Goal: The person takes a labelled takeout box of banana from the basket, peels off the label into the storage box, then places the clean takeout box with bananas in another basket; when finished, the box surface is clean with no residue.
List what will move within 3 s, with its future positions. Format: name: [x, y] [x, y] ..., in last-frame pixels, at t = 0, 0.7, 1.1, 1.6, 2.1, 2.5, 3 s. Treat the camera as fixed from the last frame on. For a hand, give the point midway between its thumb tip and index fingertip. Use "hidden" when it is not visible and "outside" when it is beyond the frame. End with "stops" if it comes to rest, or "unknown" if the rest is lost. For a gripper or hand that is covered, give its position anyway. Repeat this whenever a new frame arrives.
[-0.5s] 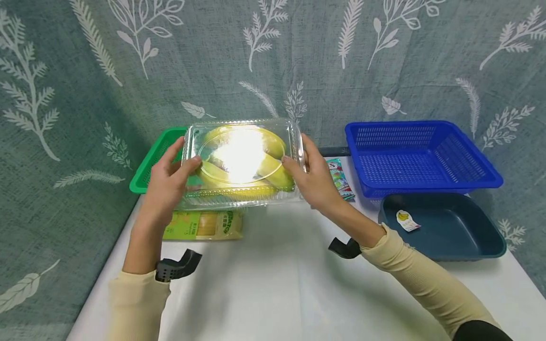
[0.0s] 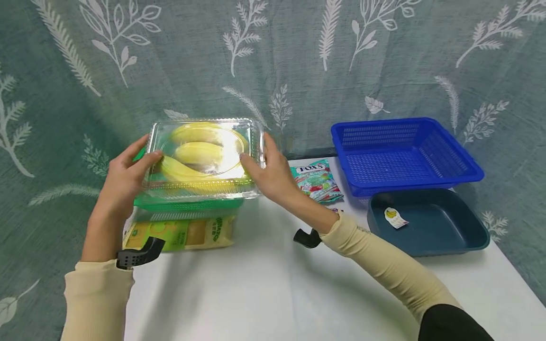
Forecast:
clear plastic box of bananas: [203, 159] [184, 149] [188, 155] [194, 166] [196, 173] stops
left hand: [147, 142] [137, 137] [144, 143] [154, 154] [161, 165] [163, 167] [158, 148]
right hand: [247, 140] [223, 136] [219, 143] [218, 153] [218, 161] [220, 162] [214, 151]

